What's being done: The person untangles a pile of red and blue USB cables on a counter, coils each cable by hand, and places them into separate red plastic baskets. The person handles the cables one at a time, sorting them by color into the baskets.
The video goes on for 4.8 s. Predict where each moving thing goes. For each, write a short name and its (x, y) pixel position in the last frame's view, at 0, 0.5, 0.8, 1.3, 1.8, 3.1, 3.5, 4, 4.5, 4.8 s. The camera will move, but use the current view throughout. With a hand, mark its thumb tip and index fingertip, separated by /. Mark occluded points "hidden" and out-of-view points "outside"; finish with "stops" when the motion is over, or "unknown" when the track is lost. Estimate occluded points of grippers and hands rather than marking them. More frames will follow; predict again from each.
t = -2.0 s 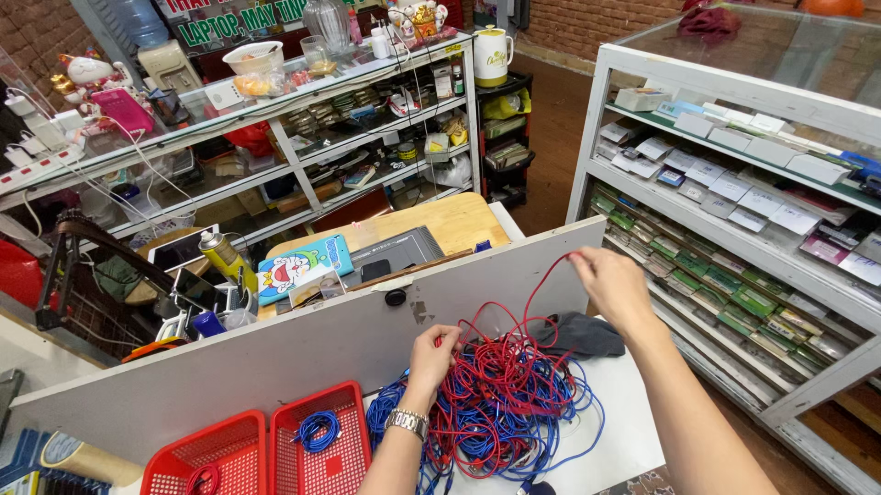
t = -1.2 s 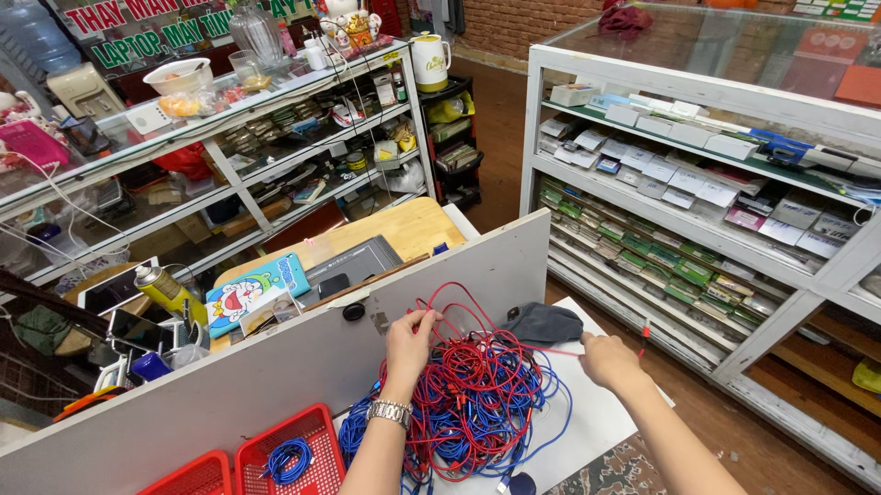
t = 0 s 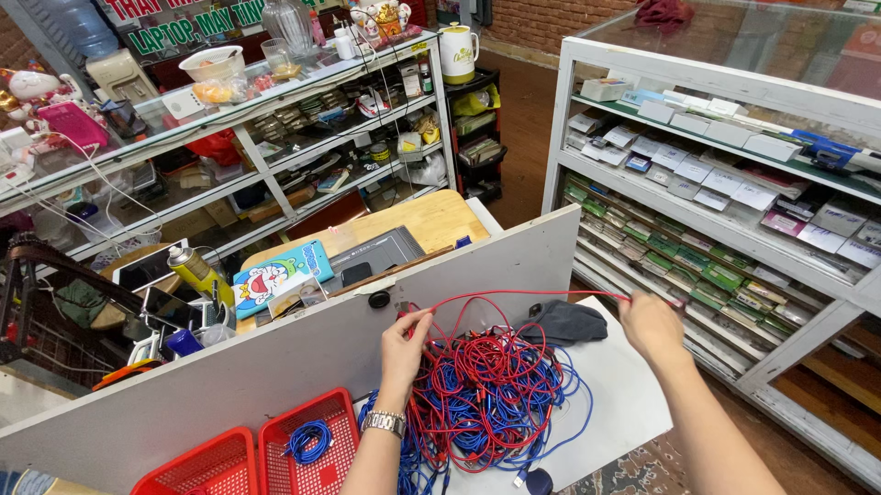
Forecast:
red USB cable: (516, 292) (449, 314) (415, 318) (443, 326) (418, 307) (438, 307) (464, 333) (417, 320) (435, 316) (427, 345)
left hand: (429, 318)/(433, 312) (447, 313)/(446, 289) (395, 315)/(401, 300) (428, 348)/(446, 368) (426, 308)/(440, 301) (436, 297)/(457, 303) (467, 327)/(482, 360) (442, 326)/(442, 346) (421, 300)/(441, 299) (449, 346)/(440, 377)
right hand: (624, 300)/(636, 307) (503, 343)/(501, 309) (509, 348)/(522, 363) (484, 309)/(479, 317) (441, 400)/(431, 431) (472, 378)/(464, 396) (503, 291)/(495, 305) (488, 346)/(481, 362) (463, 367)/(453, 383) (481, 356)/(478, 368)

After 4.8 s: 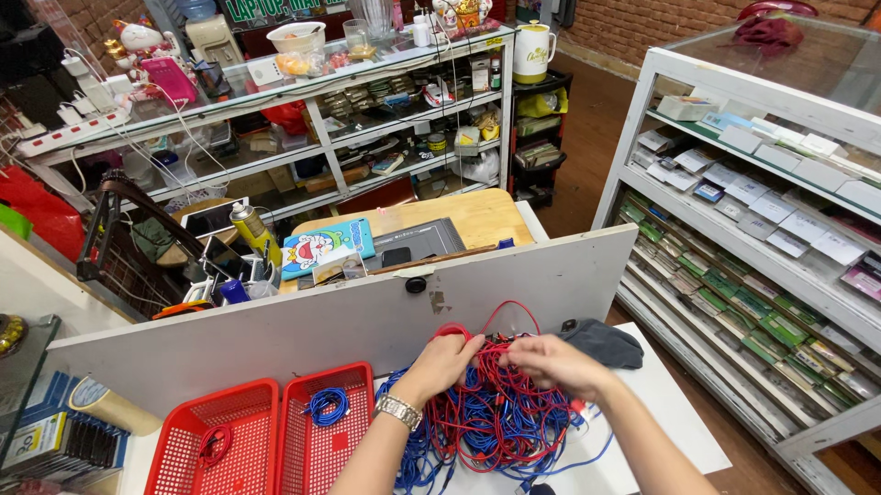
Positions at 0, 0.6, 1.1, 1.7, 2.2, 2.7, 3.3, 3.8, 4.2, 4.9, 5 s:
red USB cable: (457, 334) (444, 338) (462, 365) (470, 372) (437, 377) (337, 408) (222, 437) (214, 444) stops
tangled pile of red and blue cables: (489, 410) (489, 410) (489, 410) (489, 410) (489, 410) (489, 410) (489, 410) (489, 410) (489, 410) (492, 388) (492, 386)
left hand: (478, 339)/(464, 368) (445, 324)/(460, 324) (466, 340)/(485, 371) (453, 341)/(480, 374) (415, 364)/(430, 357) (330, 392)/(326, 392) (205, 459)/(204, 452) (193, 451)/(188, 442) (299, 383)/(310, 374) (456, 388)/(458, 380) (458, 373)/(463, 367)
right hand: (508, 355)/(504, 366) (470, 382)/(468, 372) (472, 366)/(472, 328) (469, 374)/(459, 367) (439, 366)/(441, 360) (359, 405)/(364, 397) (241, 429)/(249, 418) (233, 418)/(247, 397) (324, 377)/(323, 373) (443, 415)/(454, 360) (439, 394)/(454, 349)

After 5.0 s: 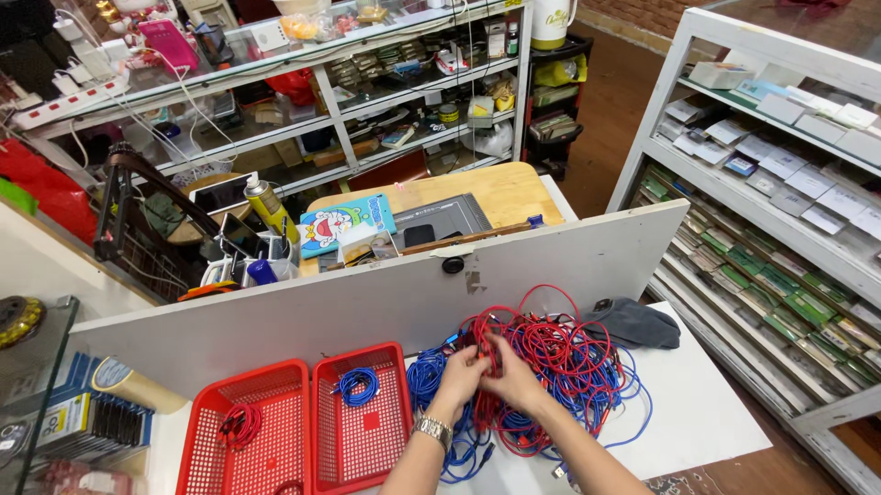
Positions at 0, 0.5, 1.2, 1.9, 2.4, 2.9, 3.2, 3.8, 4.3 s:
blue USB cable: hidden hidden hidden hidden (502, 331) (561, 275) (508, 294) (505, 292) (556, 288)
tangled pile of red and blue cables: (530, 374) (531, 382) (532, 397) (524, 385) (531, 397) stops
left hand: (490, 359)/(493, 352) (462, 312)/(467, 299) (528, 360)/(519, 341) (447, 362)/(429, 354) (498, 369)/(487, 346) (519, 344)/(523, 357) (497, 299)/(507, 321) (507, 351)/(510, 338) (543, 346)/(529, 319)
right hand: (473, 381)/(486, 335) (556, 309)/(550, 285) (544, 358)/(550, 345) (529, 428)/(522, 395) (517, 328)/(524, 338) (588, 274)/(587, 275) (512, 379)/(508, 366) (543, 312)/(541, 314) (578, 278)/(568, 291)

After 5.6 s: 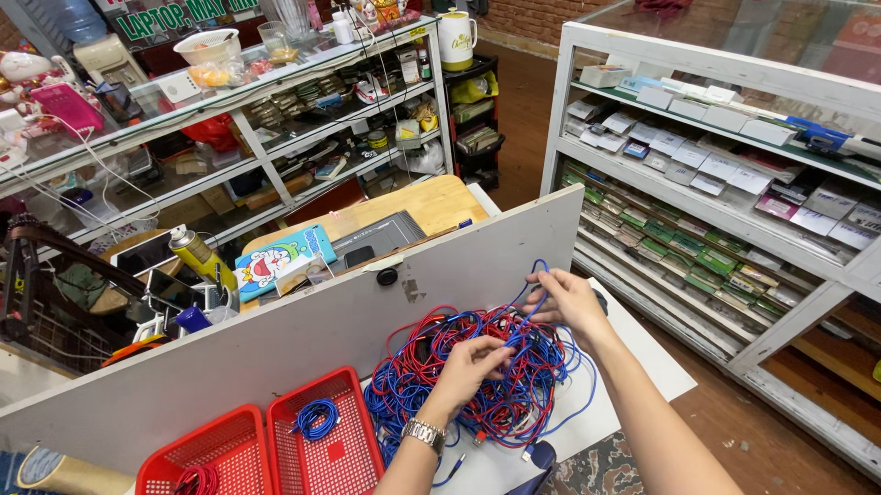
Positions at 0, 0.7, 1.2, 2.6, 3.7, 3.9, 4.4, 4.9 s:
blue USB cable: (526, 309) (495, 318) (475, 313) (491, 328) (518, 326) (581, 286) (462, 316) (446, 303)
left hand: (506, 348)/(511, 347) (480, 330)/(480, 333) (461, 317)/(468, 327) (488, 339)/(498, 355) (527, 336)/(514, 322) (483, 343)/(476, 346) (439, 310)/(455, 323) (425, 303)/(446, 313)
right hand: (542, 273)/(528, 280) (480, 363)/(489, 374) (526, 403)/(519, 379) (509, 347)/(507, 331) (537, 329)/(515, 339) (642, 276)/(631, 290) (480, 343)/(478, 310) (491, 305)/(488, 304)

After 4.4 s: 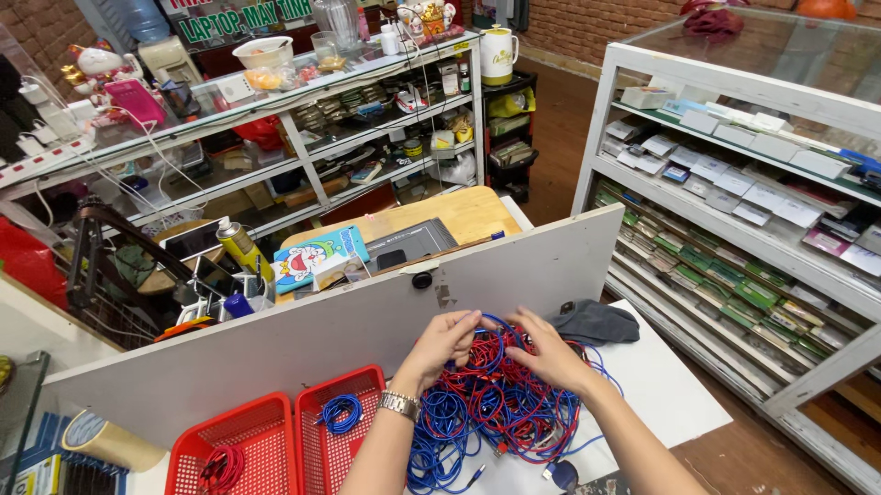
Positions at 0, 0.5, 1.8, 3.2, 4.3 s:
blue USB cable: (496, 323) (478, 309) (483, 347) (430, 366) (332, 362)
left hand: (474, 315)/(489, 330) (463, 307)/(483, 319) (476, 339)/(495, 363) (429, 356)/(438, 385) (318, 347)/(342, 342)
right hand: (511, 353)/(511, 319) (525, 315)/(521, 313) (536, 297)/(528, 305) (465, 344)/(462, 359) (388, 412)/(386, 425)

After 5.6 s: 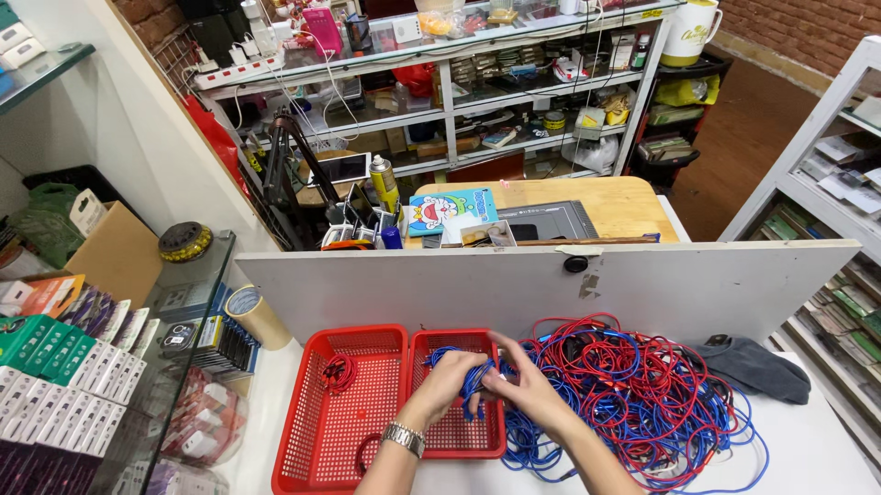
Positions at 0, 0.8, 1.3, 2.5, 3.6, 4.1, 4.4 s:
blue USB cable: (468, 378) (454, 392) (451, 348) stops
blue USB cable: hidden hidden hidden (655, 297) (550, 308) (534, 322) (580, 333)
left hand: (483, 354)/(492, 377) (453, 393)/(454, 379) (448, 349)/(436, 335) (580, 337)/(573, 316) (513, 286)/(525, 292) (475, 294)/(482, 297) (583, 337)/(582, 302)
right hand: (489, 378)/(492, 345) (458, 382)/(472, 385) (472, 367)/(476, 361) (673, 311)/(673, 312) (593, 380)/(585, 382) (607, 363)/(602, 368) (607, 340)/(594, 336)

